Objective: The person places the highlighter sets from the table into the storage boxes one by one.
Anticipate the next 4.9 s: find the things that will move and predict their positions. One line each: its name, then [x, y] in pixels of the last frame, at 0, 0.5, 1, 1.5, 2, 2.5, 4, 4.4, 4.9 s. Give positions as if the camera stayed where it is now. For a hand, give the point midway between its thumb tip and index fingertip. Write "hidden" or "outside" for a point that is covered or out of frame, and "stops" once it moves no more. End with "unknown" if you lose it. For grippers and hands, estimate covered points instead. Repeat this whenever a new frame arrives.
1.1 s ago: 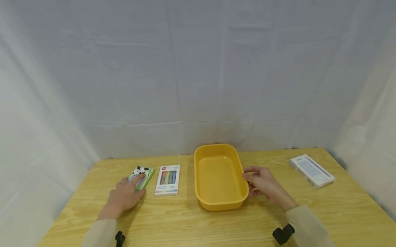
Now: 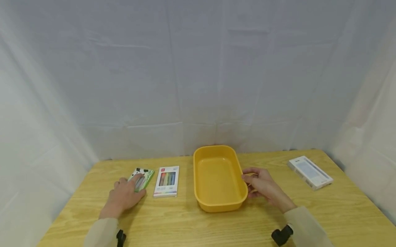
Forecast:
green panda highlighter pack: [137, 183] [136, 184] [136, 183] [137, 184] [140, 178] [143, 177] [164, 176] [167, 175] [170, 175]
left hand: [140, 179] [140, 182] [141, 181] [140, 181] [143, 176] [145, 176] [164, 179] [168, 178] [171, 178]

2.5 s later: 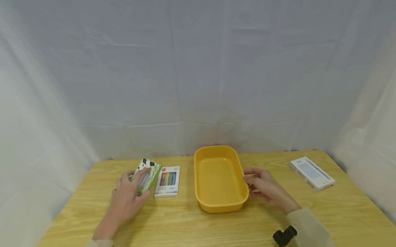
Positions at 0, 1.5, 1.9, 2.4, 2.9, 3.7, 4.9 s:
green panda highlighter pack: [144, 177] [165, 176] [168, 175] [171, 175] [177, 173] [187, 173] [204, 175]
left hand: [146, 176] [165, 179] [169, 178] [172, 178] [178, 177] [187, 179] [203, 181]

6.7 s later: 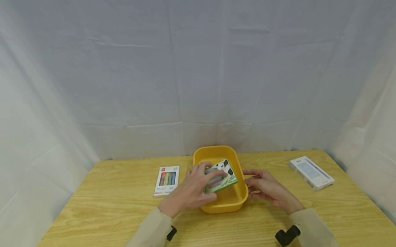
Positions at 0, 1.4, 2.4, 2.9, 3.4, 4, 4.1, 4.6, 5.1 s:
green panda highlighter pack: [218, 177] [222, 182] [222, 187] [222, 189] [221, 191] stops
left hand: [215, 182] [220, 186] [222, 191] [223, 193] [221, 194] [220, 194] [221, 192] [221, 177] [216, 171]

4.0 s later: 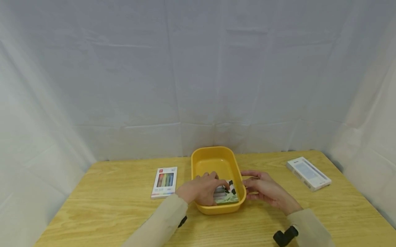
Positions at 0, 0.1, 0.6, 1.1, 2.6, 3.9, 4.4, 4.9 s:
left hand: [218, 195] [219, 193] [219, 178] [214, 172] [192, 168] [177, 172] [177, 175] [176, 176]

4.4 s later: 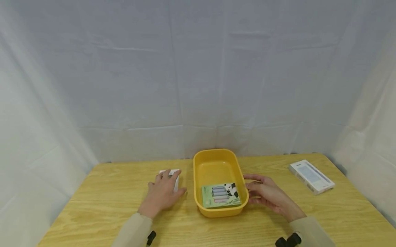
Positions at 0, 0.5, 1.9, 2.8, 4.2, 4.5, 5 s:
white highlighter box with red logo: [167, 185] [167, 185] [164, 186] [162, 186] [165, 177] stops
left hand: [178, 177] [178, 178] [174, 177] [172, 178] [172, 171] stops

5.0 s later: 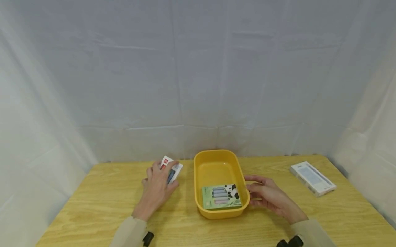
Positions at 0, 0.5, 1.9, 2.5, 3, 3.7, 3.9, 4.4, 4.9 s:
white highlighter box with red logo: [166, 175] [168, 174] [180, 173] [186, 172] [190, 172] [199, 171] [201, 172] [205, 171] [209, 169]
left hand: [173, 169] [176, 169] [185, 170] [191, 171] [195, 172] [202, 173] [204, 173] [208, 173] [212, 170]

